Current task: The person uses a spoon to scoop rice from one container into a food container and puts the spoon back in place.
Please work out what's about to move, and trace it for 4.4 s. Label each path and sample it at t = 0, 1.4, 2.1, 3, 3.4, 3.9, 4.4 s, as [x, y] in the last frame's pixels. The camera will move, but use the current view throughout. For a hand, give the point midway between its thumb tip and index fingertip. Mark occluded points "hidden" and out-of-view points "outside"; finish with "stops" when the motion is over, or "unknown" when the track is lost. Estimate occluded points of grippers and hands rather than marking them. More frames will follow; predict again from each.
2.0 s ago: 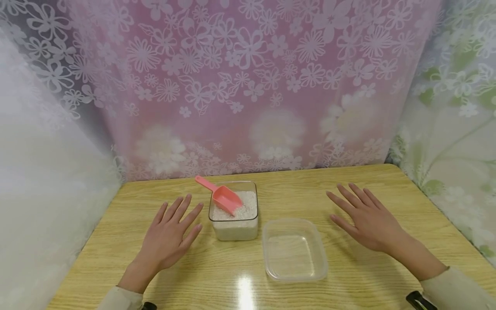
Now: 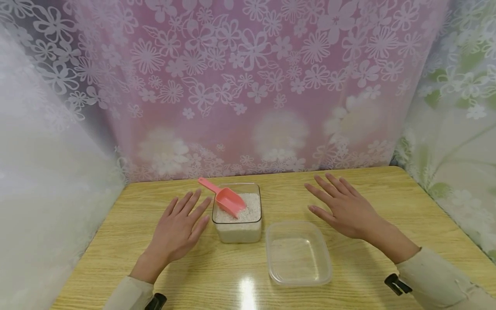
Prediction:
pink plastic scoop: [226, 198] [226, 198] [229, 197] [242, 192] [247, 193] stops
left hand: [215, 209] [210, 185] [217, 179] [243, 167] [256, 167] [256, 172] [243, 176]

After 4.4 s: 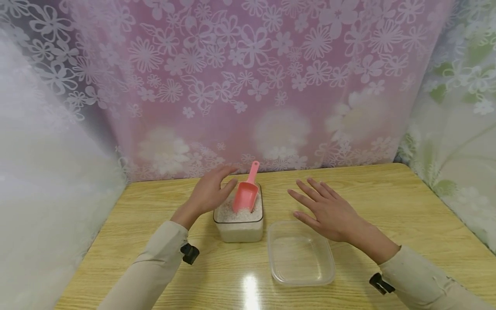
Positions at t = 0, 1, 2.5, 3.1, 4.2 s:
left hand: [244, 175] [229, 196] [227, 202] [227, 203] unknown

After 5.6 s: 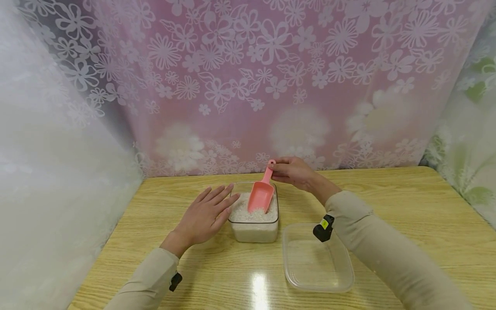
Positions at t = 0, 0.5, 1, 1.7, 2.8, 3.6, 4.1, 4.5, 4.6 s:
pink plastic scoop: [263, 191] [264, 191] [265, 192] [270, 187] [274, 192] [270, 200] stops
right hand: [275, 165] [278, 166] [279, 167] [284, 165] [289, 172] [290, 182] [294, 186] stops

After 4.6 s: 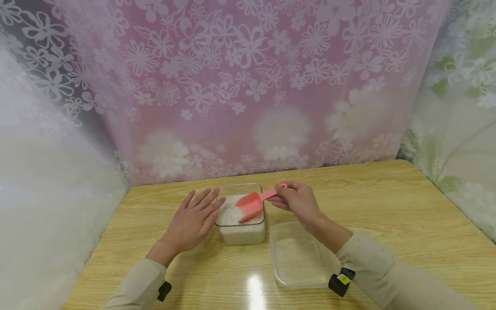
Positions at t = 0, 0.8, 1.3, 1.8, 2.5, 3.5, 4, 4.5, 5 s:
pink plastic scoop: [255, 202] [256, 197] [267, 197] [286, 206] [301, 230] [304, 253] [304, 257] [305, 257] [309, 257]
right hand: [281, 186] [287, 184] [299, 184] [318, 192] [333, 213] [332, 231] stops

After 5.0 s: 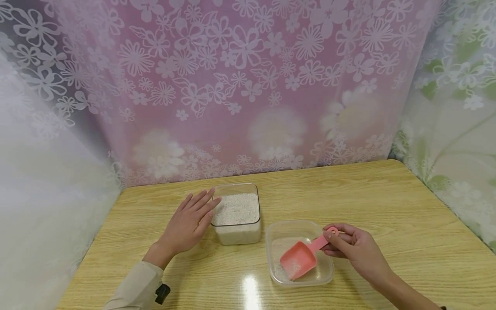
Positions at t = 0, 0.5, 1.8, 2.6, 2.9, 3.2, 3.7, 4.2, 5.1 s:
pink plastic scoop: [304, 256] [309, 256] [315, 230] [287, 184] [275, 184] [266, 186] [260, 187] [252, 190] [246, 202]
right hand: [329, 232] [330, 229] [345, 207] [318, 168] [304, 167] [292, 167] [284, 166] [273, 171] [268, 183]

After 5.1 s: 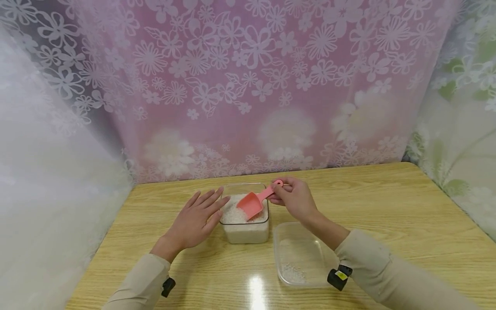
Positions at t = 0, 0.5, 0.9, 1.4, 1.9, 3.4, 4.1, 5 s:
pink plastic scoop: [255, 201] [257, 203] [258, 201] [260, 197] [267, 195] [308, 234] [305, 240] [308, 239]
right hand: [277, 184] [282, 185] [286, 186] [291, 183] [298, 183] [339, 217] stops

